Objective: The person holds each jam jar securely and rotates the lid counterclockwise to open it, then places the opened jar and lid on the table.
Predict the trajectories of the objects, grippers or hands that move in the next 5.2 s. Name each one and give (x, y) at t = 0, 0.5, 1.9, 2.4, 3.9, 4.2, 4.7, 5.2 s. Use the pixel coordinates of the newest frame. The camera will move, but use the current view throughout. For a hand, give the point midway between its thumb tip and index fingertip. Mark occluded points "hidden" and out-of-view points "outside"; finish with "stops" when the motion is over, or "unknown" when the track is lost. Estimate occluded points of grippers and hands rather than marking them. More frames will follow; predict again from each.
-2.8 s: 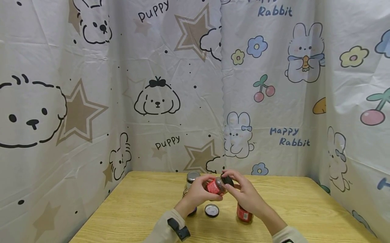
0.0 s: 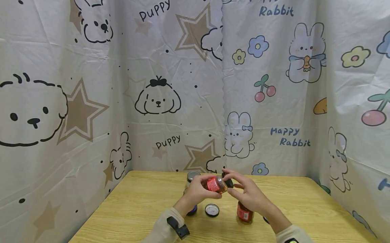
black jar lid with white inside: (228, 180) (228, 179) (228, 177) (230, 176) (233, 175) (233, 176) (233, 178) (238, 177)
right hand: (223, 183) (224, 175) (225, 178) (227, 175) (233, 174) (232, 174) (230, 175) (234, 174)

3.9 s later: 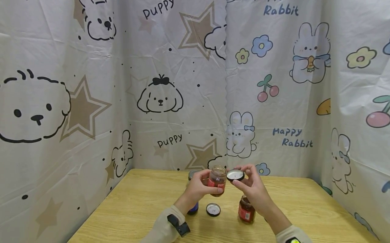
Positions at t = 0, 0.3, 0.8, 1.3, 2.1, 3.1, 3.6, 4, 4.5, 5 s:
red-labelled jam jar: (217, 182) (216, 181) (217, 181) (223, 179) (236, 169) (242, 183) stops
black jar lid with white inside: (235, 175) (235, 176) (236, 178) (240, 177) (256, 171) (266, 190) (265, 193) stops
left hand: (220, 179) (220, 178) (221, 179) (226, 178) (237, 168) (243, 182) (243, 184) stops
right hand: (235, 174) (235, 174) (232, 175) (236, 174) (252, 168) (262, 186) (262, 190) stops

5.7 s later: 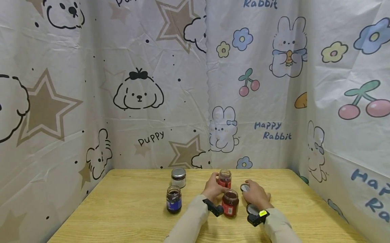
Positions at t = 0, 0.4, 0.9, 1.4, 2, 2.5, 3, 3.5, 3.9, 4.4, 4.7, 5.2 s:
left hand: (224, 180) (223, 180) (224, 179) (224, 178) (218, 170) (204, 157) (183, 161) (178, 170) (179, 176) (180, 178) (179, 179) (179, 175)
right hand: (244, 186) (244, 185) (243, 183) (244, 180) (246, 169) (239, 160) (232, 158) (224, 158) (210, 161) (203, 166) (203, 167) (201, 168)

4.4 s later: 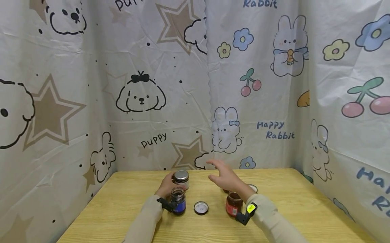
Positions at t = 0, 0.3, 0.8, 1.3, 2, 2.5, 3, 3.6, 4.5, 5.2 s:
white-labelled jam jar with silver lid: (182, 180) (181, 180) (181, 177) (180, 172) (182, 162) (187, 160) (193, 162) (205, 175) (204, 181) (201, 183)
left hand: (183, 179) (183, 180) (182, 176) (181, 172) (184, 162) (188, 159) (195, 161) (206, 173) (209, 180) (207, 179)
right hand: (206, 167) (206, 168) (204, 169) (204, 168) (205, 162) (207, 157) (213, 153) (213, 158) (209, 170) (207, 173)

